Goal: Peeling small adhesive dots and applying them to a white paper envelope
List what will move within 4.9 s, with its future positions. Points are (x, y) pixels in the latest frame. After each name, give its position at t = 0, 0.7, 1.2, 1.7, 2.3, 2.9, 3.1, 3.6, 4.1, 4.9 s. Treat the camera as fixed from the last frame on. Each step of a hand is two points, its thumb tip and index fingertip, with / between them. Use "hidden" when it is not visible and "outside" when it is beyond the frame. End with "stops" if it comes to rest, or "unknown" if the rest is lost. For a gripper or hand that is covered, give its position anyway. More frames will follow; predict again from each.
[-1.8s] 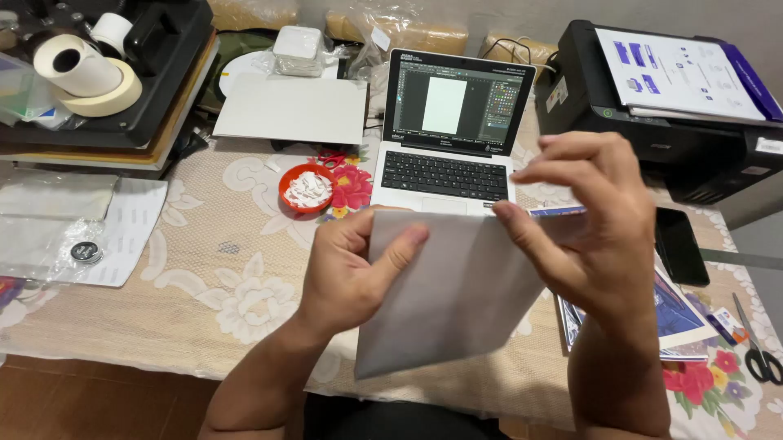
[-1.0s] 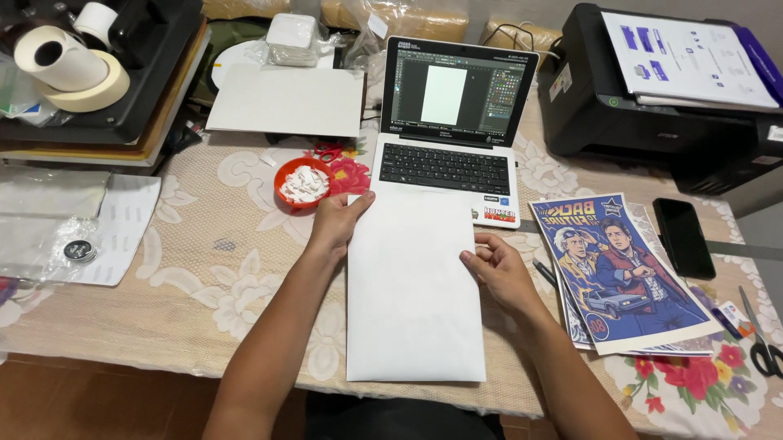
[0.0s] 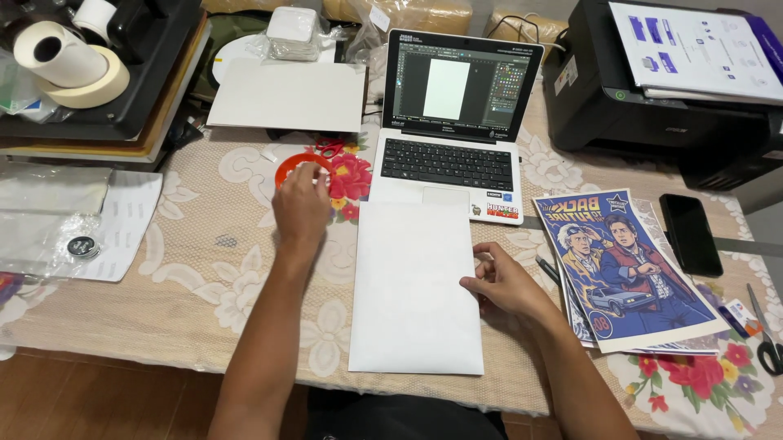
small white adhesive strip: hidden hidden hidden hidden (302, 156) (298, 156) (340, 166) (359, 171) (263, 141) (225, 146)
small white adhesive strip: hidden hidden hidden hidden (313, 152) (308, 148) (330, 154) (386, 168) (368, 158) (355, 154)
left hand: (323, 181)/(321, 171) (301, 180)/(303, 179) (300, 167)/(301, 166) (290, 149)/(294, 149) (299, 159)/(302, 159) (296, 161)/(298, 159) (339, 168)/(341, 164) (349, 172)/(352, 170) (260, 153)/(260, 153) (224, 158)/(226, 159)
right hand: (466, 282)/(474, 254) (465, 280)/(477, 259) (472, 275)/(482, 254) (447, 225)/(450, 210) (314, 177)/(323, 137) (316, 172)/(324, 145) (337, 184)/(341, 161) (396, 173)/(392, 167) (374, 164)/(377, 162) (357, 156)/(357, 154)

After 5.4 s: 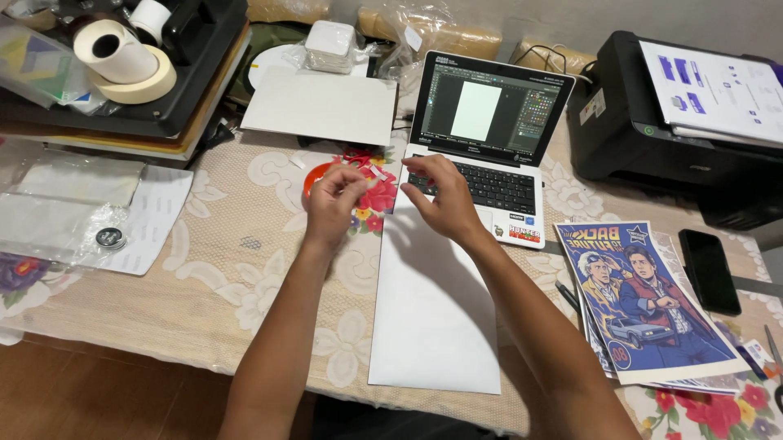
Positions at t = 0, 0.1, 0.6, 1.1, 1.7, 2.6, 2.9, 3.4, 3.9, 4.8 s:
white paper envelope: (436, 296) (436, 296) (436, 296) (437, 302) (450, 309) (460, 305) stops
small white adhesive strip: (378, 175) (398, 203) (445, 232) (518, 241) (535, 226) (526, 210) (529, 208) (534, 203) stops
left hand: (367, 183)/(367, 183) (389, 199)/(390, 200) (436, 232)/(434, 225) (410, 229)/(397, 210) (441, 229)/(437, 215) (443, 219)/(443, 205) (446, 217)/(444, 205) (445, 211)/(442, 206) (478, 223)/(477, 179) (511, 230)/(511, 216)
right hand: (403, 186)/(403, 161) (405, 207)/(407, 172) (456, 239)/(456, 225) (523, 251)/(523, 243) (540, 234)/(540, 224) (535, 223)/(531, 212) (525, 233)/(532, 213) (530, 225)/(540, 205) (534, 223)/(541, 203) (524, 229)/(535, 200)

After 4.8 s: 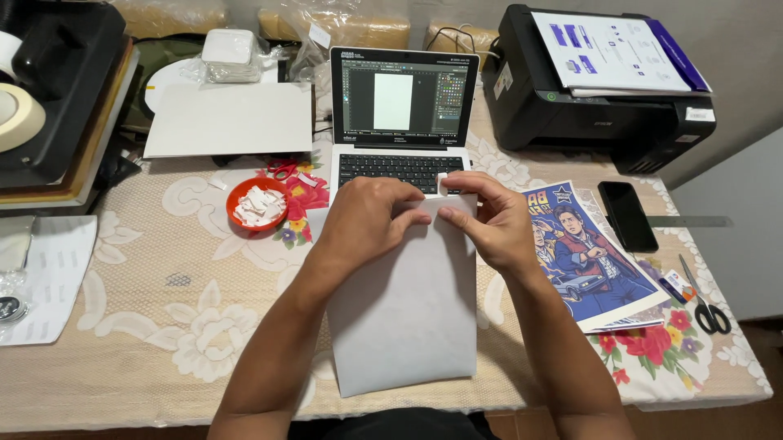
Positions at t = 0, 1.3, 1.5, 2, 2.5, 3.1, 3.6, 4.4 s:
small white adhesive strip: (442, 183) (432, 174) (435, 176) (433, 173) (427, 168) (435, 172) (438, 174) (440, 176)
left hand: (428, 214)/(425, 200) (418, 203)/(419, 187) (418, 206)/(419, 191) (417, 200)/(417, 191) (415, 196)/(414, 184) (421, 202)/(421, 187) (423, 204)/(424, 190) (426, 205)/(426, 192)
right hand: (440, 211)/(446, 181) (463, 205)/(464, 176) (466, 209)/(467, 180) (467, 202)/(472, 176) (459, 200)/(464, 172) (458, 196)/(463, 188) (463, 193)/(470, 185) (466, 192)/(473, 186)

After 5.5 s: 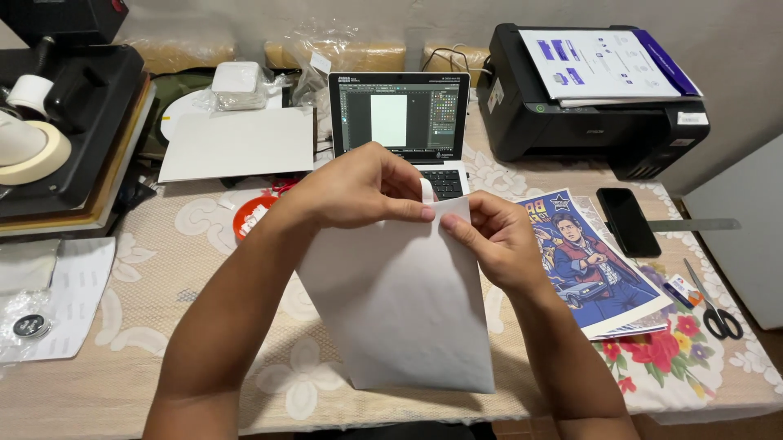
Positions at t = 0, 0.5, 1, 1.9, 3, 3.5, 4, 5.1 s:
left hand: (429, 220)/(432, 211) (430, 209)/(437, 209) (457, 255)/(444, 181) (434, 204)/(427, 188) (456, 230)/(438, 224) (446, 213)/(439, 225) (393, 197)/(390, 202) (342, 214)/(337, 209)
right hand: (444, 220)/(444, 217) (446, 214)/(447, 215) (455, 211)/(453, 212) (453, 213)/(462, 221) (461, 209)/(456, 227) (461, 209)/(453, 227) (483, 200)/(471, 218) (458, 191)/(447, 201)

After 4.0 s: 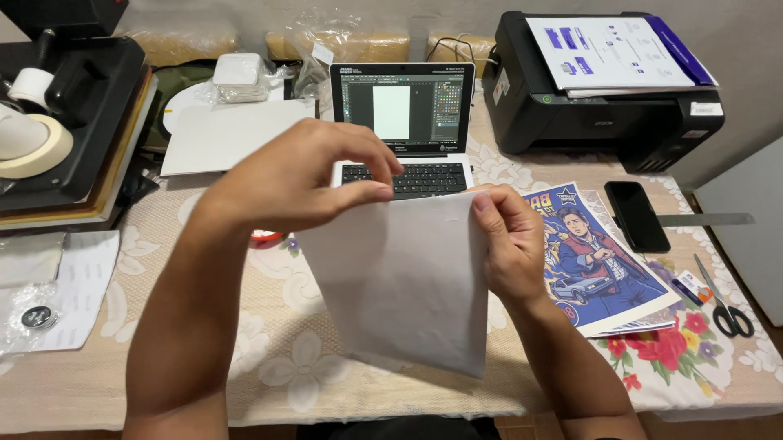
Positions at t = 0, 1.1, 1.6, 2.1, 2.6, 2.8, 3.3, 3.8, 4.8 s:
white paper envelope: (404, 281) (384, 290) (359, 296) (373, 257) (386, 248) (388, 249) (395, 229) (407, 212) (379, 298)
left hand: (391, 192)/(389, 196) (342, 208)/(338, 204) (332, 217)/(327, 215) (337, 217)/(334, 207) (327, 232)/(337, 217) (334, 235)/(342, 218) (349, 266)/(344, 214) (368, 289)/(351, 229) (345, 355)/(334, 302)
right hand: (486, 194)/(473, 213) (461, 185)/(449, 195) (413, 274)/(412, 261) (424, 261)/(422, 247) (439, 252)/(436, 238) (445, 251)/(443, 233) (435, 263)/(459, 218) (441, 256)/(477, 211) (419, 289)/(443, 230)

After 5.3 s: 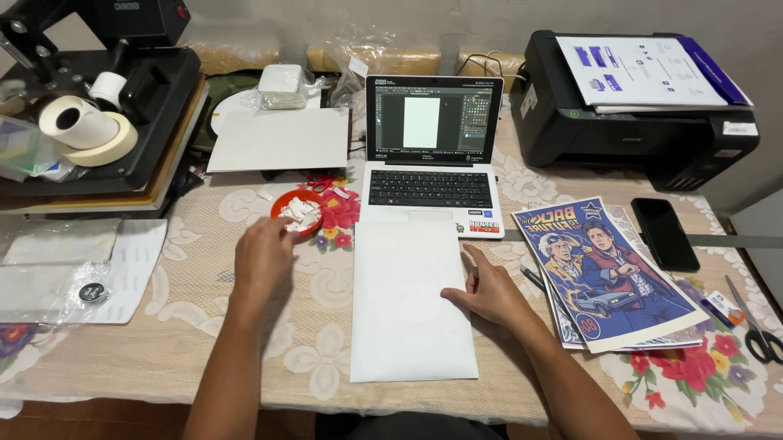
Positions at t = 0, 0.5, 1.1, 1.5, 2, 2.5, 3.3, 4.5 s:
small white adhesive strip: hidden hidden (280, 180) (338, 167) (411, 206) (416, 225) (427, 242) (424, 254)
left hand: (293, 240)/(294, 227) (297, 224)/(301, 218) (290, 187)/(284, 187) (342, 168)/(343, 170) (408, 209)/(413, 210) (399, 230)/(411, 227) (420, 245)/(421, 237) (417, 252)/(426, 254)
right hand: (445, 295)/(467, 248) (444, 290)/(465, 251) (447, 289)/(466, 247) (416, 234)/(418, 204) (414, 233)/(415, 213) (439, 234)/(421, 223) (437, 250)/(428, 237) (437, 249)/(432, 244)

